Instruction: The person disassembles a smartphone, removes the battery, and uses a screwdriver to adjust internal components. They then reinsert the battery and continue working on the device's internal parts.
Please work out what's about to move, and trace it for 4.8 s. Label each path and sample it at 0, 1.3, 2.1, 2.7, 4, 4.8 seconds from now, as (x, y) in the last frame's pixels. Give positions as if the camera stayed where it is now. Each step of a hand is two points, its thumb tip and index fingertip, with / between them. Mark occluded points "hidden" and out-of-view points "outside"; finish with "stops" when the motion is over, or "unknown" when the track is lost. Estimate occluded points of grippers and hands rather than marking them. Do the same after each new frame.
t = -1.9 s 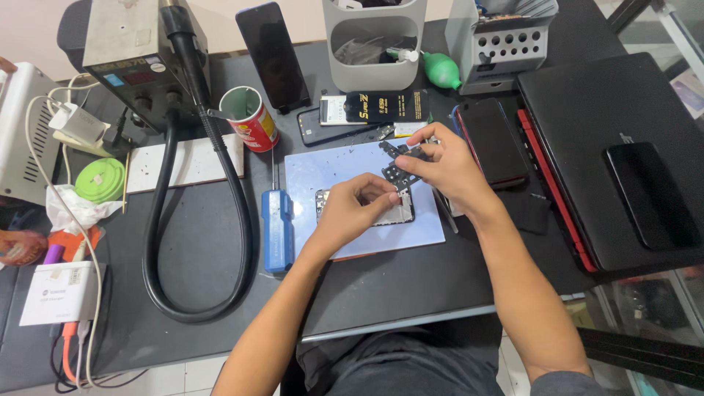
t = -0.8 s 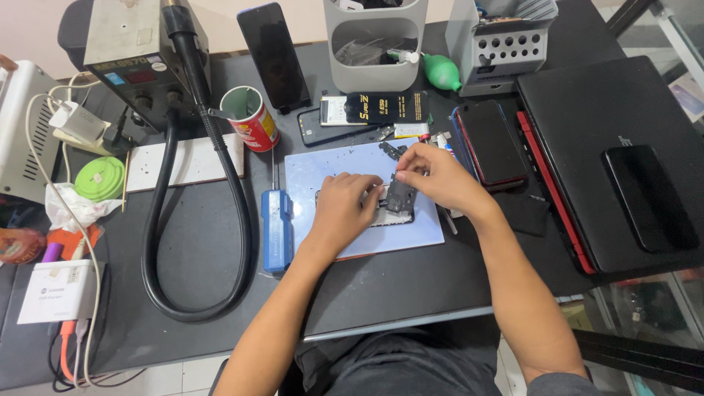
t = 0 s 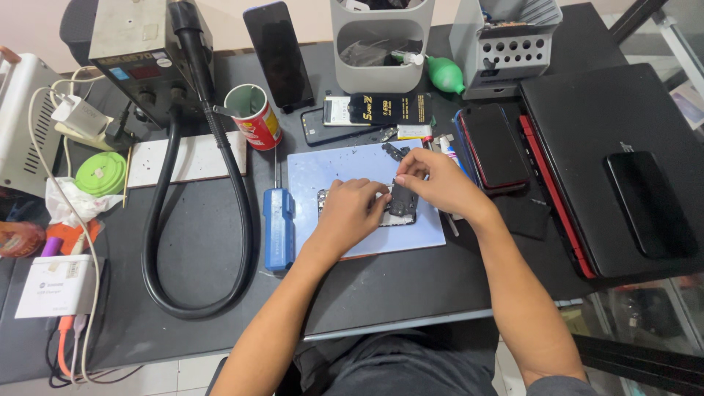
opened smartphone chassis: (383, 213) (383, 213) (383, 213) (383, 213) (383, 213) (363, 207)
black plastic motherboard cover: (403, 200) (403, 202) (405, 202) (405, 189) (391, 177) (339, 160)
left hand: (387, 199)/(385, 195) (388, 199)/(385, 199) (390, 196)/(387, 197) (393, 198)/(387, 194) (381, 192)/(382, 168) (317, 149)/(324, 136)
right hand: (397, 182)/(401, 176) (399, 182)/(403, 179) (400, 182)/(405, 174) (402, 172)/(404, 167) (399, 160)/(395, 148) (374, 207)/(369, 179)

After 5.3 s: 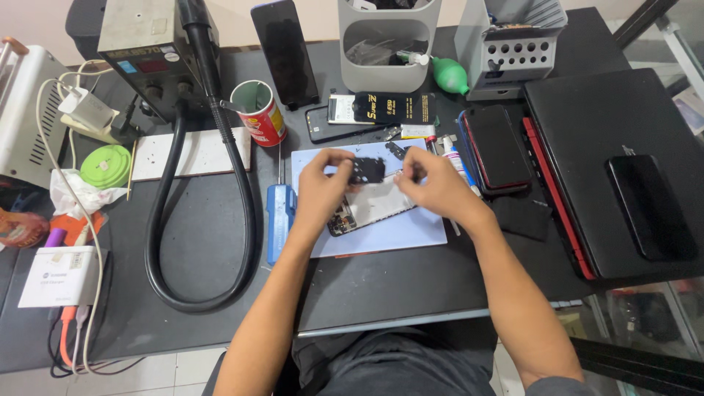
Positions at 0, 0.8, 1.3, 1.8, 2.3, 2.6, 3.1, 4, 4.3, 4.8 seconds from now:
black plastic motherboard cover: (366, 171) (385, 190) (372, 190) (373, 193) (372, 195) (372, 197) (375, 197) (378, 192) (374, 188) (354, 180)
left hand: (349, 162)/(352, 157) (379, 191)/(378, 167) (369, 189)/(366, 168) (370, 192)/(368, 170) (370, 196)/(362, 178) (371, 199)/(360, 182) (368, 189)/(361, 176) (377, 192)/(372, 177) (369, 188)/(369, 171) (347, 175)/(351, 162)
right hand: (395, 180)/(408, 176) (389, 170)/(387, 167) (389, 176)/(387, 167) (387, 183)/(385, 167) (384, 185)/(382, 170) (382, 184)/(382, 170) (385, 184)/(386, 169) (384, 187)/(381, 171) stops

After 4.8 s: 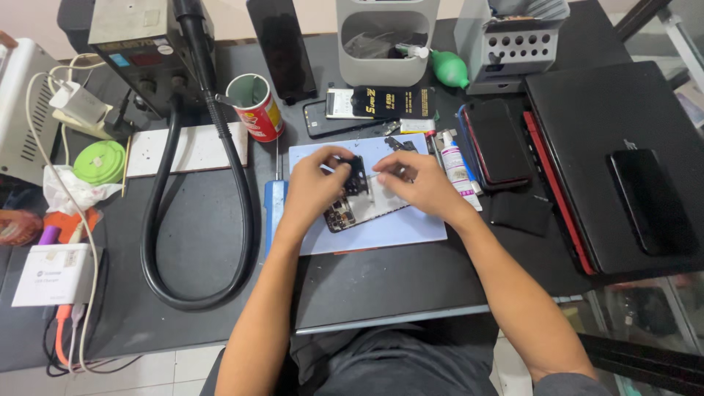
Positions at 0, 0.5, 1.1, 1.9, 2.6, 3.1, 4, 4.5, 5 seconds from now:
opened smartphone chassis: (367, 202) (367, 202) (367, 202) (372, 201) (370, 156) (385, 176) stops
black plastic motherboard cover: (353, 176) (370, 189) (377, 196) (367, 198) (366, 155) (380, 176) stops
left hand: (346, 171)/(349, 158) (364, 184)/(363, 167) (372, 188)/(379, 161) (344, 164)/(348, 158) (380, 169)/(372, 148) (382, 187)/(385, 166) (383, 180)/(388, 164) (388, 182)/(385, 161) (384, 175)/(376, 157)
right hand: (381, 179)/(376, 169) (387, 170)/(384, 163) (382, 179)/(382, 163) (385, 221)/(367, 180) (376, 185)/(391, 143) (394, 161)/(388, 145) (394, 171)/(388, 147) (388, 163)/(386, 147) (387, 162)/(385, 146)

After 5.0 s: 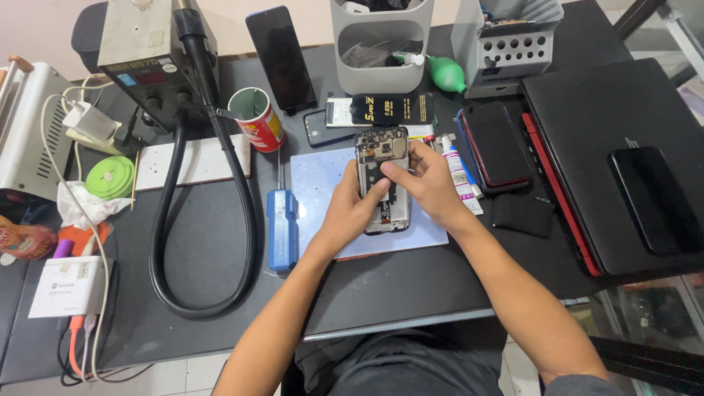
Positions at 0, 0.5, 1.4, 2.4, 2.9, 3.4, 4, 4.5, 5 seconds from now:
opened smartphone chassis: (383, 180) (355, 175) (328, 159) (318, 163) (317, 167) (319, 168) (324, 170) (352, 180) (354, 186)
black plastic motherboard cover: (378, 180) (358, 175) (322, 160) (314, 160) (312, 165) (314, 166) (320, 168) (347, 179) (352, 184)
white phone battery with yellow edge: (342, 111) (342, 111) (342, 111) (342, 111) (342, 111) (342, 112) (345, 103) (408, 141) (399, 148)
left hand: (386, 181)/(378, 163) (355, 160)/(353, 150) (290, 142)/(330, 128) (283, 142)/(324, 137) (280, 147)/(325, 141) (281, 148)/(326, 143) (288, 149)/(334, 144) (317, 156)/(362, 154) (345, 191)/(355, 159)
right hand: (388, 168)/(386, 152) (384, 169)/(382, 168) (420, 144)/(416, 142) (406, 156)/(404, 147) (386, 126)/(388, 106) (344, 131)/(342, 103) (353, 101)/(358, 102) (416, 121)/(399, 137) (403, 171)/(388, 151)

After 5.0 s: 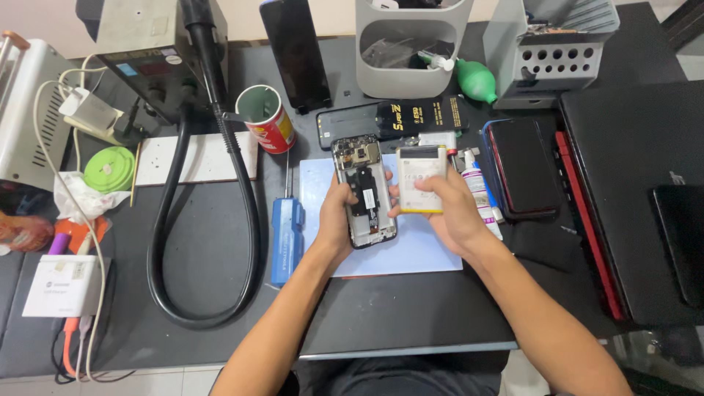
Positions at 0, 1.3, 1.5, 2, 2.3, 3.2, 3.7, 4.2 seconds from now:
opened smartphone chassis: (364, 191) (372, 186) (372, 187) (361, 182) (363, 184) (372, 193) (379, 198) (382, 204)
black plastic motherboard cover: (362, 189) (373, 180) (373, 180) (360, 175) (362, 176) (384, 196) (401, 167) (388, 161)
white phone battery with yellow edge: (422, 179) (406, 185) (410, 184) (412, 197) (412, 219) (438, 254) stops
left hand: (354, 196)/(368, 162) (382, 201)/(369, 158) (383, 201)/(369, 158) (388, 189)/(363, 156) (389, 186)/(368, 154) (346, 164)/(387, 166) (348, 162)/(397, 173) (362, 166)/(394, 169)
right hand: (418, 182)/(403, 158) (410, 188)/(413, 167) (419, 178)/(417, 161) (416, 188)/(419, 163) (405, 200)/(412, 185) (376, 210)/(388, 183) (413, 174)/(418, 163) (397, 192)/(388, 176)

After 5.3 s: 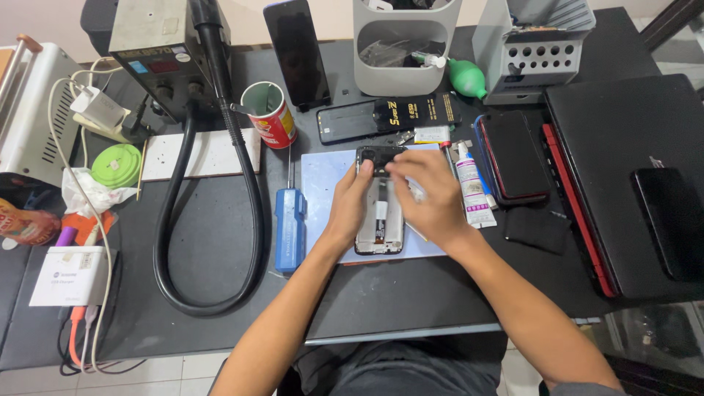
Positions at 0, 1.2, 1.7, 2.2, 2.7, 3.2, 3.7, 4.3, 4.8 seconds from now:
opened smartphone chassis: (380, 201) (381, 217) (355, 186) (357, 179) (375, 189) (372, 180) (363, 174) (354, 165) (356, 165)
black plastic motherboard cover: (380, 158) (386, 180) (338, 150) (333, 148) (361, 155) (353, 150) (340, 145) (325, 142) (328, 142)
white phone battery with yellow edge: (417, 198) (417, 198) (412, 209) (425, 177) (398, 189) (379, 190) (374, 181) (364, 173) (365, 175)
black Super Z screen protector packet: (415, 111) (415, 111) (415, 111) (415, 111) (415, 111) (415, 111) (415, 111) (409, 112) (433, 99)
left hand: (366, 163)/(385, 158) (367, 165)/(388, 183) (308, 147)/(340, 151) (345, 174)/(340, 149) (376, 171)/(370, 151) (368, 165)/(362, 149) (352, 162)/(350, 147) (354, 166)/(340, 150) (356, 166)/(343, 149)
right hand: (397, 178)/(396, 167) (399, 171)/(396, 174) (405, 213)/(414, 176) (426, 158)/(432, 146) (399, 173)/(399, 156) (396, 173)/(401, 150) (394, 177)/(386, 176) (419, 137)/(417, 118) (444, 106)/(447, 102)

